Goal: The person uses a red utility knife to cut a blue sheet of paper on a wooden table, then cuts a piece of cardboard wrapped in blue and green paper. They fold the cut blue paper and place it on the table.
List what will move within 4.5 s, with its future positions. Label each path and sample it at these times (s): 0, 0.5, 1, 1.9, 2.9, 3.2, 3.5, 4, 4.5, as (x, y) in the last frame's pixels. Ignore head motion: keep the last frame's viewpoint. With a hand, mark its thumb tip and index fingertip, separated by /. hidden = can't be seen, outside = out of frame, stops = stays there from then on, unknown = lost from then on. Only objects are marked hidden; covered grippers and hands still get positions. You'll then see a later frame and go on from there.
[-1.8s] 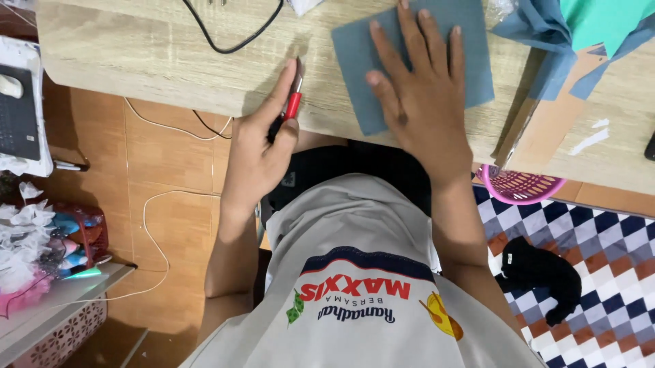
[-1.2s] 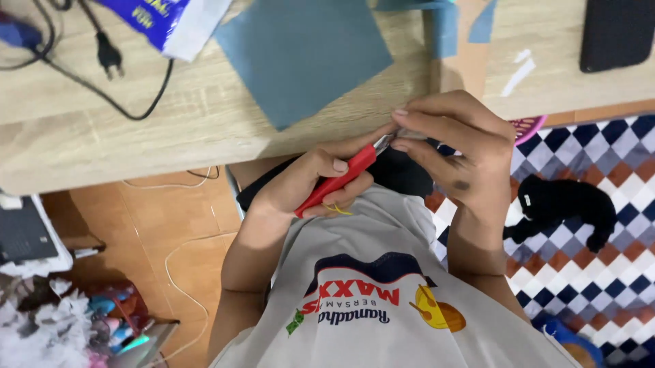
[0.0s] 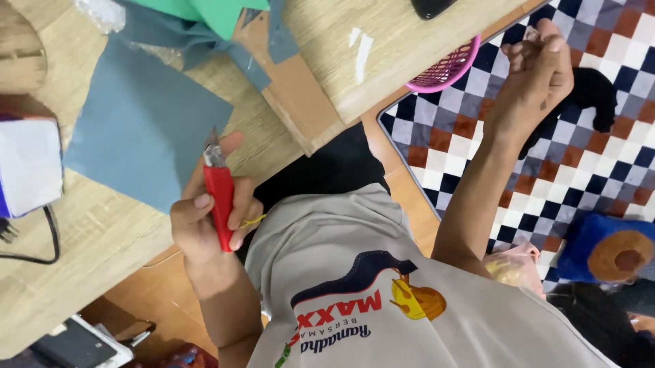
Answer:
red utility knife: (219, 189) (216, 187) (124, 216) (108, 272) (247, 171) (243, 171) (233, 176) (235, 179) (243, 183)
bouquet wrapped in blue and green paper with cardboard handle: (246, 36) (246, 36) (246, 36) (221, 20) (286, 18) (285, 18) (299, 13) (289, 20) (261, 32)
small scrap of clear tape: (531, 34) (554, 37) hidden hidden hidden hidden hidden hidden hidden
left hand: (213, 197)/(239, 135) (208, 193)/(223, 128) (133, 217)/(107, 192) (117, 277)/(86, 261) (252, 182)/(229, 140) (249, 183)/(225, 139) (237, 189)/(215, 141) (237, 191)/(213, 138) (244, 199)/(230, 147)
right hand: (557, 48)/(535, 25) (567, 37)/(541, 53) (487, 24)/(477, 20) (228, 87)/(242, 48) (309, 97)/(242, 85) (311, 89)/(244, 75) (323, 73)/(278, 42) (310, 84)/(254, 64) (288, 104)/(226, 125)

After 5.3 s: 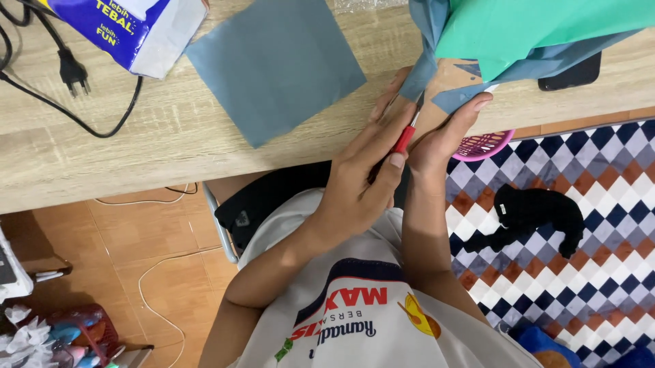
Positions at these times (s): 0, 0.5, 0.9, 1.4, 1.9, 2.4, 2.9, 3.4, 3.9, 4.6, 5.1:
red utility knife: (403, 140) (403, 140) (404, 139) (409, 155) (405, 142) (410, 137) (374, 119) (371, 125) (354, 134) (347, 170) (323, 155)
bouquet wrapped in blue and green paper with cardboard handle: (474, 41) (472, 41) (474, 43) (475, 43) (477, 42) (475, 39) (472, 35) (481, 38) (470, 39) (490, 41) (499, 40)
creased blue wrapping paper piece: hidden hidden hidden hidden hidden hidden (410, 36) (419, 56) (403, 51) (411, 71) (422, 80)
left hand: (399, 150)/(410, 104) (398, 153)/(410, 107) (396, 152)/(409, 109) (408, 163)/(416, 123) (406, 154)/(405, 103) (410, 151)/(405, 87) (371, 135)/(376, 68) (365, 143)/(381, 80) (350, 146)/(364, 84) (345, 168)/(372, 102) (315, 149)/(352, 97)
right hand: (488, 101)/(390, 93) (485, 101)/(442, 68) (487, 104)/(396, 93) (489, 105)/(396, 91) (489, 106)/(405, 84) (487, 107)/(424, 75) (482, 104)/(474, 66) (462, 99)/(451, 68) (472, 98)/(424, 83) (431, 126)/(434, 76) (463, 132)/(429, 69)

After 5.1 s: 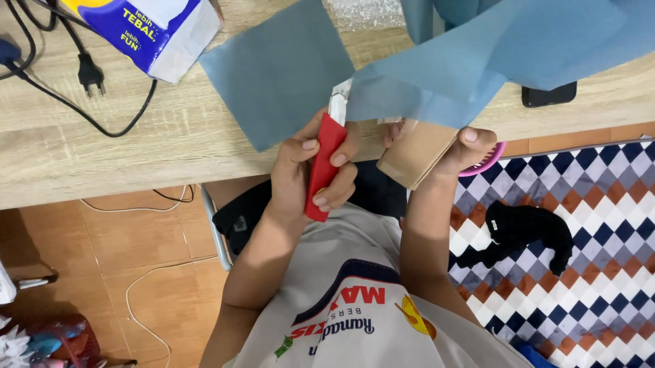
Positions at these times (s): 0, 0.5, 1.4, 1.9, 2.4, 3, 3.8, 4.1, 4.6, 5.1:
red utility knife: (326, 153) (298, 140) (274, 135) (385, 197) (395, 181) (396, 167) (368, 159) (356, 168) (331, 156) (333, 161)
bouquet wrapped in blue and green paper with cardboard handle: (486, 56) (479, 47) (512, 59) (500, 52) (501, 57) (490, 57) (488, 56) (485, 53) (467, 53) (476, 50)
creased blue wrapping paper piece: (420, 82) (383, 61) (401, 73) (384, 55) (408, 46) (400, 45) (378, 53) (374, 65) (335, 59) (345, 68)
crumpled strip of clear tape: hidden hidden hidden hidden hidden hidden (431, 94) (423, 92) (397, 84) (401, 90)
left hand: (320, 147)/(355, 101) (285, 132)/(308, 114) (264, 129)/(288, 73) (384, 190)/(429, 129) (382, 171)/(428, 108) (388, 152)/(426, 98) (362, 138)/(396, 101) (354, 141)/(368, 146) (322, 144)/(348, 95) (323, 142)/(345, 145)
right hand: (455, 139)/(425, 81) (460, 127)/(429, 84) (512, 122)/(462, 123) (492, 130)/(438, 118) (500, 125)/(444, 138) (499, 123)/(452, 114) (483, 123)/(429, 88) (491, 132)/(419, 56) (473, 128)/(419, 85) (452, 109)/(416, 104)

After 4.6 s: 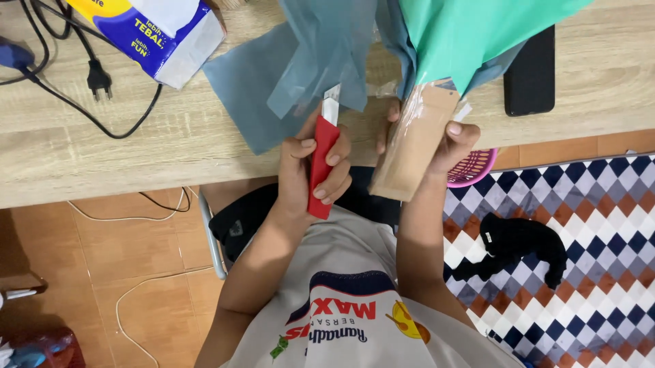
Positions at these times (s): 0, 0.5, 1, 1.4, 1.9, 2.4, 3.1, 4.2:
red utility knife: (324, 155) (326, 160) (337, 186) (356, 169) (330, 134) (349, 131) (366, 138) (290, 156)
bouquet wrapped in blue and green paper with cardboard handle: (450, 61) (460, 60) (456, 60) (450, 62) (439, 73) (445, 69) (457, 79) (388, 15)
creased blue wrapping paper piece: (325, 56) (333, 62) (327, 89) (327, 89) (327, 89) (327, 89) (327, 89) (512, 158)
left hand: (316, 144)/(340, 98) (317, 142)/(338, 145) (343, 185)/(363, 132) (357, 164)/(351, 85) (367, 140)/(377, 110) (380, 127)/(382, 130) (387, 138)/(389, 147) (343, 158)/(324, 116)
right hand: (458, 131)/(407, 91) (439, 115)/(405, 110) (432, 113)/(388, 95) (409, 119)/(414, 80) (400, 142)/(399, 102) (406, 132)/(409, 89) (423, 147)/(414, 107) (328, 161)/(395, 111)

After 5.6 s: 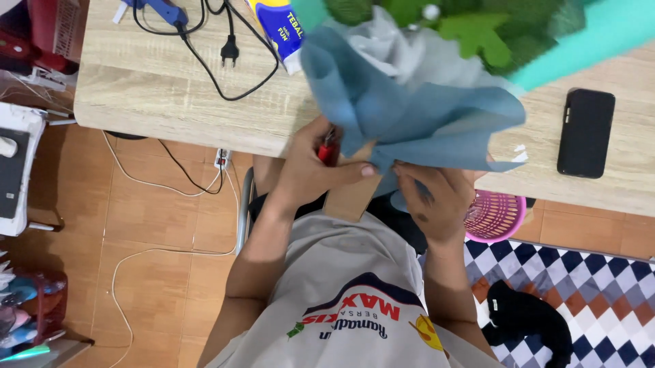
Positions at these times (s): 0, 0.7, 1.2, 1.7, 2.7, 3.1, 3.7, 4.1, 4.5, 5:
red utility knife: (327, 150) (352, 86) stops
bouquet wrapped in blue and green paper with cardboard handle: (409, 92) (560, 126) (488, 122) (442, 110) (458, 112) (519, 69) (480, 83) stops
creased blue wrapping paper piece: (394, 186) (424, 161) (424, 205) (428, 193) (529, 189) (505, 236) (436, 187) (419, 195) (414, 192) (390, 208)
crumpled strip of clear tape: hidden hidden hidden hidden hidden hidden (393, 179) (386, 183) (386, 181) (387, 167)
left hand: (373, 176)/(347, 145) (386, 88)/(404, 55) (445, 157)/(444, 134) (430, 147)/(424, 128) (427, 172)/(412, 131) (483, 111)/(458, 30) (394, 193)/(402, 170) (389, 168)/(385, 188) (382, 178)/(381, 185) (382, 167)/(391, 165)
right hand: (405, 159)/(398, 168) (502, 184)/(509, 186) (456, 168)/(445, 174) (436, 161)/(439, 163) (585, 197)/(588, 193) (603, 262)/(604, 230) (387, 177)/(431, 138) (384, 189)/(403, 164) (379, 184)/(402, 157) (396, 181)/(412, 158)

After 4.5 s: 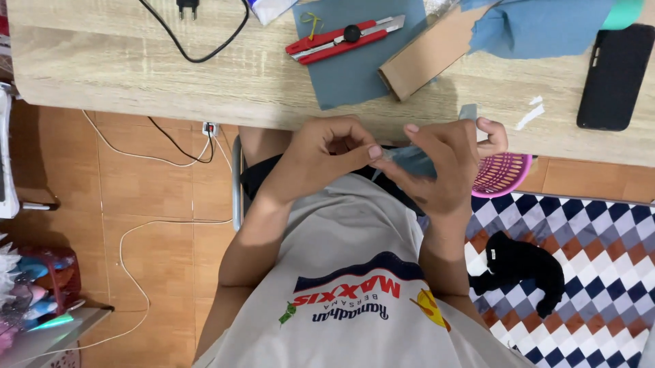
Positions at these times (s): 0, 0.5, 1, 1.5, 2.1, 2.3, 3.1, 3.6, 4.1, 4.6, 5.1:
creased blue wrapping paper piece: (418, 162) (390, 180) (372, 185) (367, 187) (371, 187) (366, 187) (391, 46) (384, 9) stops
crumpled strip of clear tape: (385, 152) (386, 135) (386, 139) (380, 140) (386, 141) (381, 139) (272, 61) (431, 99) (614, 160) (416, 149) (376, 133)
left hand: (380, 149)/(380, 157) (380, 138)/(391, 135) (385, 137)/(378, 128) (382, 128)/(374, 126) (382, 133)/(377, 131) (377, 130)/(372, 126) (268, 70)/(276, 60) (399, 117)/(421, 87) (351, 87)/(359, 75) (419, 149)/(431, 136) (373, 119)/(364, 89)
right hand: (377, 156)/(403, 123) (397, 149)/(415, 122) (385, 147)/(390, 145) (382, 148)/(397, 160) (389, 145)/(391, 145) (383, 154)/(382, 157) outside (434, 104)/(440, 100) (605, 164)/(578, 170) (401, 147)/(427, 155) (381, 139)/(380, 140)

